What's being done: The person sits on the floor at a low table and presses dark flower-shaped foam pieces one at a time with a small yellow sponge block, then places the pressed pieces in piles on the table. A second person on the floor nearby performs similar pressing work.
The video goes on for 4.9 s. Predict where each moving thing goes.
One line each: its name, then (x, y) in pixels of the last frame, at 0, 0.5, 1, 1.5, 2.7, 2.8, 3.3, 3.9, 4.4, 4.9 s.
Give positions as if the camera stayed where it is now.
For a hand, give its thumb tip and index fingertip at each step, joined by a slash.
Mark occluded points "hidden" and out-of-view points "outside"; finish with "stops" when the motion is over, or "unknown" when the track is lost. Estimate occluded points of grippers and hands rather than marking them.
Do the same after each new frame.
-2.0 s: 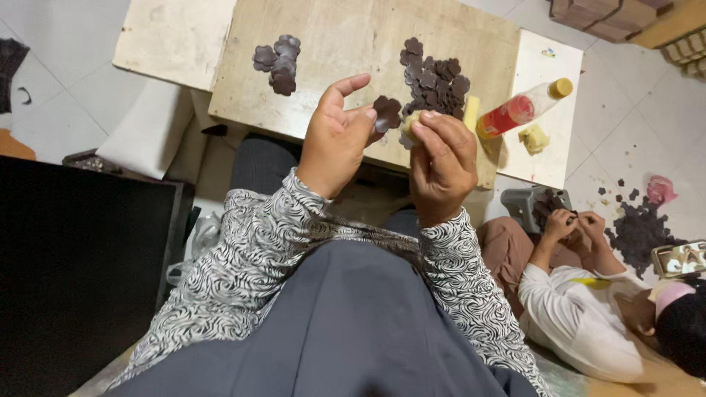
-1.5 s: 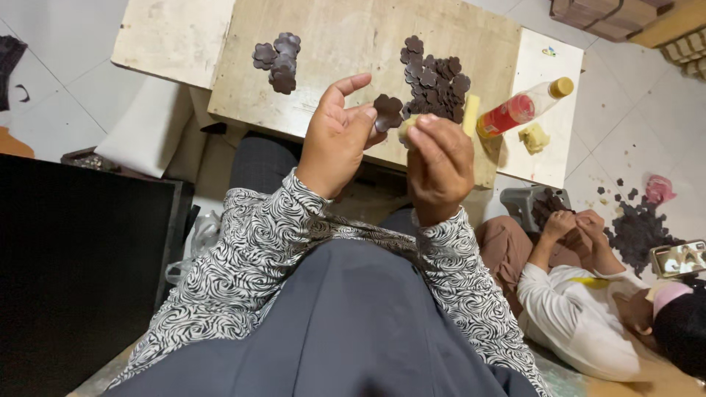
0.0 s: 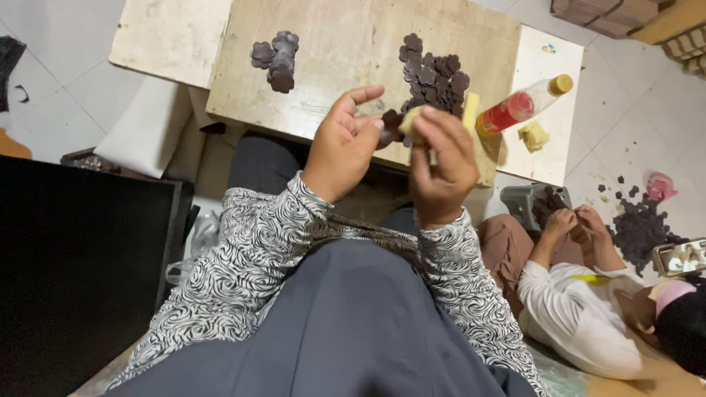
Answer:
small yellow sponge: (411, 121) (424, 127) (394, 143) (403, 139) (406, 126) (415, 120) (388, 124) (410, 124) (405, 128) (404, 129)
left hand: (379, 123)/(382, 90) (379, 128)/(367, 80) (382, 134)/(381, 78) (386, 132)/(398, 121) (379, 127)/(393, 115) (380, 131)/(396, 117) (385, 144)/(401, 133) (367, 133)/(390, 130) (364, 130)/(384, 125) (368, 130)/(387, 124)
right hand: (420, 135)/(420, 118) (431, 136)/(426, 117) (408, 149)/(397, 131) (410, 143)/(404, 124) (411, 129)/(409, 109) (424, 131)/(422, 108) (401, 131)/(395, 112) (419, 131)/(415, 111) (406, 132)/(408, 118) (412, 139)/(410, 122)

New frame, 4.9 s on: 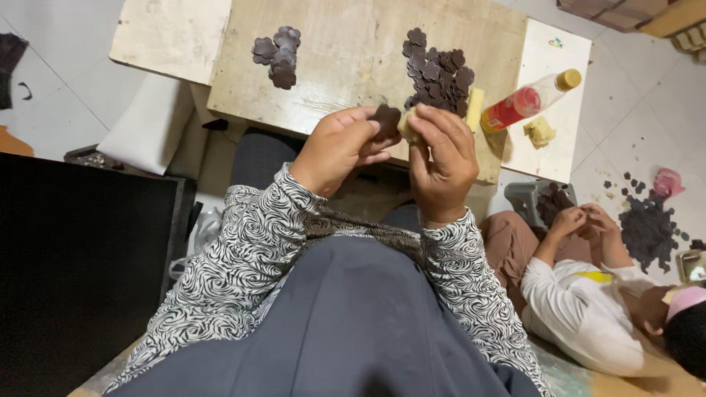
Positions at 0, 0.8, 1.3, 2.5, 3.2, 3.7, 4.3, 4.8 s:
small yellow sponge: (407, 126) (425, 121) (386, 141) (410, 175) (413, 202) (422, 207) (426, 182) (369, 105)
dark flower-shaped foam piece: (385, 121) (385, 120) (381, 124) (281, 62) stops
dark flower-shaped foam piece: (412, 132) (412, 132) (412, 132) (412, 132) (412, 132) (410, 129) (395, 112) (366, 113)
left hand: (371, 127)/(391, 121) (382, 122)/(385, 114) (375, 123)/(379, 117) (297, 85)/(287, 73) (369, 123)/(367, 105) (418, 132)/(409, 116) (394, 110)/(388, 101) (371, 101)/(389, 89)
right hand: (416, 136)/(413, 118) (431, 131)/(431, 109) (392, 144)/(390, 130) (414, 181)/(412, 166) (414, 203)/(412, 190) (423, 202)/(420, 190) (425, 183)/(421, 168) (381, 105)/(372, 91)

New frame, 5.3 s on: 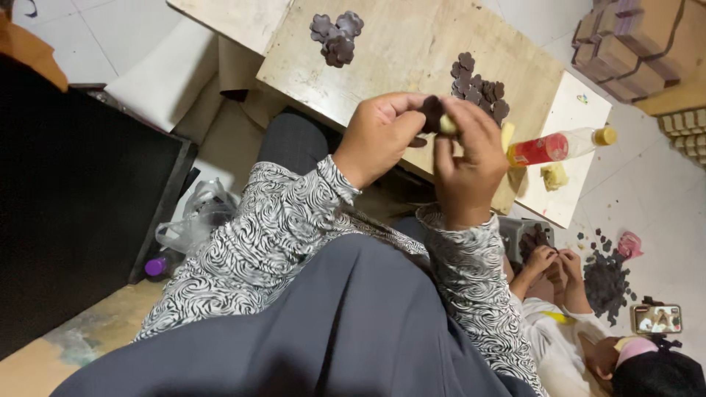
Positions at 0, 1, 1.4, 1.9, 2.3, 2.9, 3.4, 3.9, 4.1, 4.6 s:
small yellow sponge: (448, 125) (434, 136) (435, 133) (444, 133) (434, 135) (438, 137) (444, 137) (436, 140) (450, 133) (428, 139)
dark flower-shaped foam piece: (431, 114) (438, 118) (441, 118) (431, 133) (428, 137) (425, 132) (425, 135) (421, 138) (423, 137) (421, 131)
left hand: (422, 115)/(441, 105) (428, 117)/(431, 121) (429, 116)/(432, 122) (425, 118)/(425, 122) (427, 131)/(436, 138) (423, 128)/(431, 120) (418, 131)/(427, 116) (416, 131)/(426, 128) (416, 129)/(427, 128) (419, 124)/(432, 124)
right hand: (446, 132)/(452, 102) (435, 138)/(437, 136) (435, 141)/(438, 140) (447, 137)/(450, 120) (440, 141)/(443, 127) (444, 147)/(446, 126) (448, 144)/(449, 128) (439, 142)/(443, 128) (456, 145)/(461, 127) (438, 153)/(436, 140)

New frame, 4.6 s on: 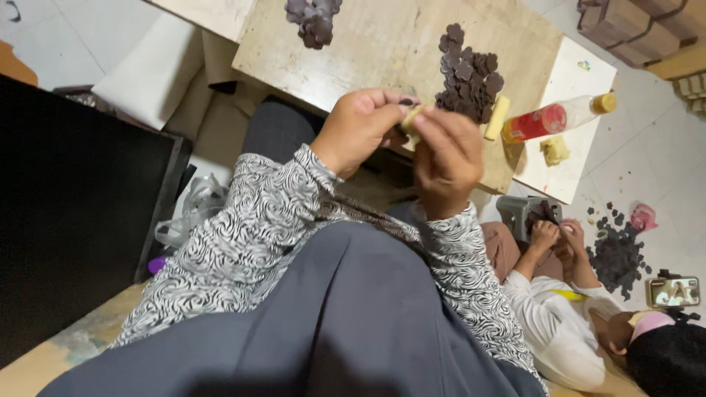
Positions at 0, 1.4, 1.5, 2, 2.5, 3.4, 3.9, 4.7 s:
small yellow sponge: (413, 120) (434, 125) (404, 126) (417, 126) (425, 123) (401, 130) (414, 128) (401, 125)
dark flower-shaped foam piece: (405, 112) (409, 112) (409, 111) (409, 130) (412, 126) (399, 128) (392, 129) (390, 141)
left hand: (404, 105)/(418, 105) (399, 107)/(412, 101) (401, 105)/(415, 99) (413, 116)/(424, 118) (408, 119)/(426, 113) (385, 127)/(401, 119) (385, 122)/(404, 107) (388, 123)/(404, 112)
right hand: (425, 135)/(421, 121) (438, 137)/(438, 125) (408, 142)/(408, 138) (425, 133)/(424, 116) (435, 128)/(433, 107) (405, 138)/(411, 119) (420, 135)/(421, 112) (412, 135)/(414, 115)

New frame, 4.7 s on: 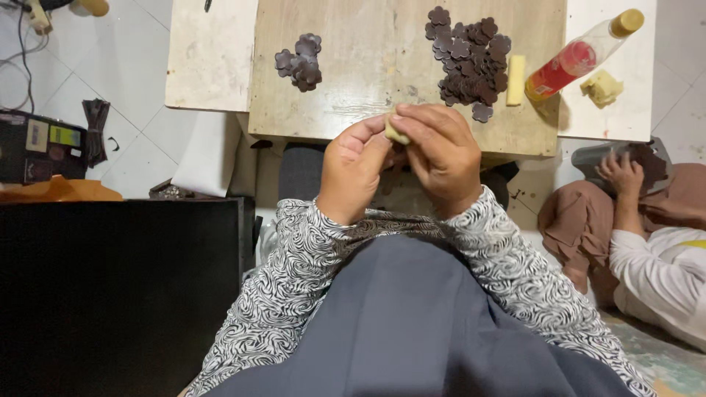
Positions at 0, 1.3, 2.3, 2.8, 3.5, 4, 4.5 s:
small yellow sponge: (396, 130) (395, 125) (404, 125) (407, 126) (391, 142) (400, 136) (406, 113)
dark flower-shaped foam piece: (397, 147) (387, 136) (384, 141) (383, 138) (385, 125) (386, 128) (385, 137)
left hand: (388, 131)/(402, 114) (387, 139)/(398, 125) (373, 145)/(394, 134) (373, 140)/(392, 136) (373, 128)/(395, 129) (387, 143)/(397, 121) (379, 152)/(389, 132)
right hand: (412, 135)/(403, 118) (406, 133)/(399, 111) (415, 134)/(406, 113) (420, 136)/(412, 119) (399, 159)/(395, 151) (406, 142)/(405, 125) (419, 127)/(404, 109)

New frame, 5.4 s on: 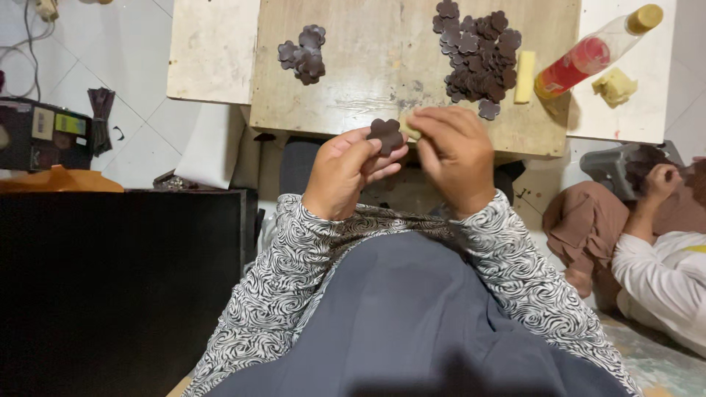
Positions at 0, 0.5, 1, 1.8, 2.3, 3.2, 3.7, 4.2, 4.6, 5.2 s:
small yellow sponge: (409, 126) (407, 132) (405, 125) (400, 141) (383, 140) (416, 128) (407, 136) (418, 126) (410, 128) (412, 130)
left hand: (372, 144)/(390, 133) (367, 143)/(379, 137) (375, 147)/(393, 131) (377, 143)/(394, 137) (381, 144)/(400, 140) (374, 143)/(390, 128) (367, 137)/(385, 131) (370, 137)/(388, 127) (384, 154)/(397, 136) (389, 156)/(404, 140)
right hand: (421, 134)/(413, 113) (411, 138)/(410, 123) (414, 133)/(407, 112) (409, 147)/(404, 133) (394, 153)/(385, 133) (426, 145)/(420, 127) (412, 145)/(412, 132) (428, 141)/(426, 120) (416, 138)/(412, 119) (425, 144)/(420, 126)

